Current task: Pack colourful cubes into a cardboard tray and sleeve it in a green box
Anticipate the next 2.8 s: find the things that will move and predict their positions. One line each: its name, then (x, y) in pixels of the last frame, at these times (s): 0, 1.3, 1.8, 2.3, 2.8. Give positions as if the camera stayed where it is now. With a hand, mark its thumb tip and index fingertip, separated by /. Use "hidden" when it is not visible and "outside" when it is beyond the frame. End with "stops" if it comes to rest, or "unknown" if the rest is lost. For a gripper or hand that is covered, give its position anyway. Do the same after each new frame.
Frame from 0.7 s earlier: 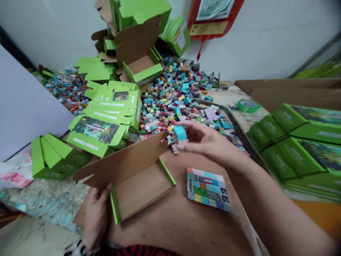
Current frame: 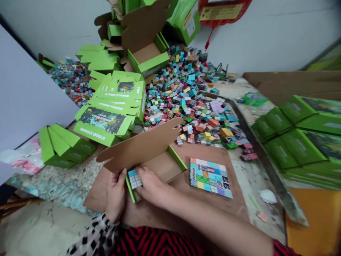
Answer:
purple cube block: (217, 107) (220, 103) (221, 120) (145, 166) (143, 169)
left hand: (125, 170)/(123, 166) (136, 172)/(125, 166) (131, 170)/(123, 164) stops
right hand: (136, 188)/(133, 175) (214, 104)/(219, 97) (219, 129)/(217, 101) (153, 171)/(142, 169) (153, 172)/(151, 171)

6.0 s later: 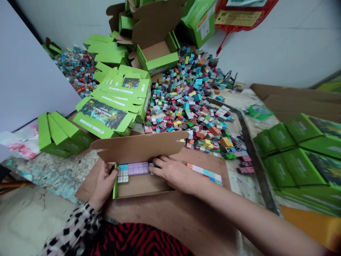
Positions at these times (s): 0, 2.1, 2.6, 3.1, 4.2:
open green cardboard box: (145, 171) hidden (141, 176) (148, 171) (145, 168)
white and pink cube block: (222, 112) hidden (238, 102) (221, 122) (137, 182)
right hand: (163, 174)/(149, 170) (216, 116)/(226, 104) (228, 109)/(244, 100) (200, 131)/(215, 98) (151, 190)/(134, 197)

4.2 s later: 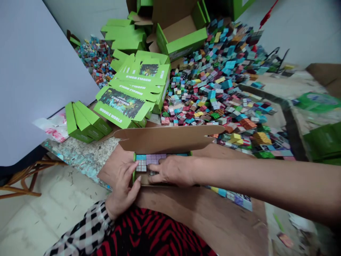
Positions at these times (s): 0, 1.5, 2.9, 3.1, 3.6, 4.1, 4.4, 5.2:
white and pink cube block: (153, 171) (163, 175) (157, 172) (157, 171) (160, 171) (156, 171) (155, 172) (163, 171)
left hand: (138, 178)/(139, 161) (155, 181)/(158, 171) (151, 179)/(152, 168) (153, 178)/(156, 166) (158, 178)/(161, 172) (138, 165)/(146, 158) (139, 168)/(148, 163) (162, 174)/(168, 169)
right hand: (168, 180)/(150, 184) (174, 178)/(177, 178) (166, 171)/(171, 174) (165, 171)/(170, 174) (170, 172)/(172, 173) (169, 168)/(173, 172) (169, 166)/(170, 168) (236, 137)/(234, 129)

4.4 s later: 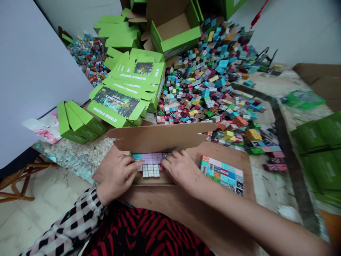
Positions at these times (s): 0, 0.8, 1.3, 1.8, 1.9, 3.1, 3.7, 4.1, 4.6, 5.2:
white and pink cube block: (151, 171) (159, 169) (156, 170) hidden hidden (151, 171) stops
green and yellow cube strip: hidden hidden (241, 134) (168, 174) (164, 173) (140, 197) (137, 174) (139, 172) (137, 174) (137, 176)
yellow cube: hidden hidden hidden (175, 176) (171, 175) (144, 206) (156, 203) (165, 201) stops
left hand: (135, 168)/(144, 162) (158, 173)/(164, 168) (150, 171)/(157, 168) (172, 183)/(170, 166) (167, 179)/(165, 166) (144, 201)/(138, 184) (138, 176)/(132, 169) (126, 171)/(124, 165) (133, 174)/(127, 164) (133, 173)/(128, 160)
right hand: (165, 165)/(166, 167) (229, 135)/(227, 127) (231, 137)/(233, 134) (169, 185)/(170, 174) (164, 185)/(167, 173) (144, 210)/(135, 192) (141, 178)/(136, 171) (141, 175)/(137, 171) (139, 177)/(137, 174) (139, 177)/(140, 172)

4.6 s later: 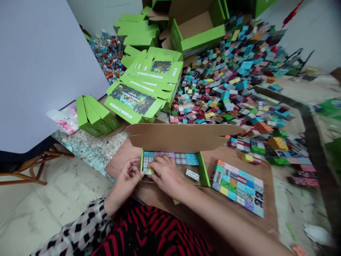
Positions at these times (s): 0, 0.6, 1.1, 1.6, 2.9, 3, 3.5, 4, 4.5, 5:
white patterned cube strip: (192, 175) (192, 175) (189, 175) (185, 175) hidden hidden hidden hidden (184, 177) (178, 175)
yellow cube: (176, 201) (176, 201) (176, 201) (176, 201) (174, 176) stops
left hand: (145, 170)/(139, 161) (144, 170)/(139, 157) (148, 170)/(142, 153) (147, 170)/(142, 152) (149, 173)/(144, 147) (149, 173)/(144, 147) (149, 174)/(143, 147) (149, 174)/(142, 146) (149, 174)/(144, 150) (145, 169)/(146, 156)
right hand: (150, 174)/(149, 171) (151, 174)/(151, 169) (184, 168)/(186, 171) (191, 175)/(191, 179) (177, 180)/(174, 178) (177, 176)/(175, 173) (179, 177)/(175, 174) (175, 179)/(176, 173) (184, 175)/(185, 174) (182, 177)/(178, 175)

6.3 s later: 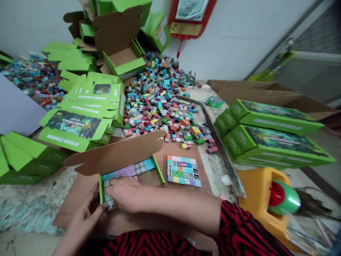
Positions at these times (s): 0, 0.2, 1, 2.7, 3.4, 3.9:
yellow and red cube strip: (186, 146) (186, 146) (183, 153) (124, 198) stops
small yellowish cube piece: hidden hidden hidden (205, 132) (131, 195) (131, 196)
right hand: (115, 201)/(112, 200) (119, 206)/(115, 206) (181, 155)/(183, 156) (203, 120)/(199, 123) (135, 194)/(130, 197) (135, 195)/(131, 197)

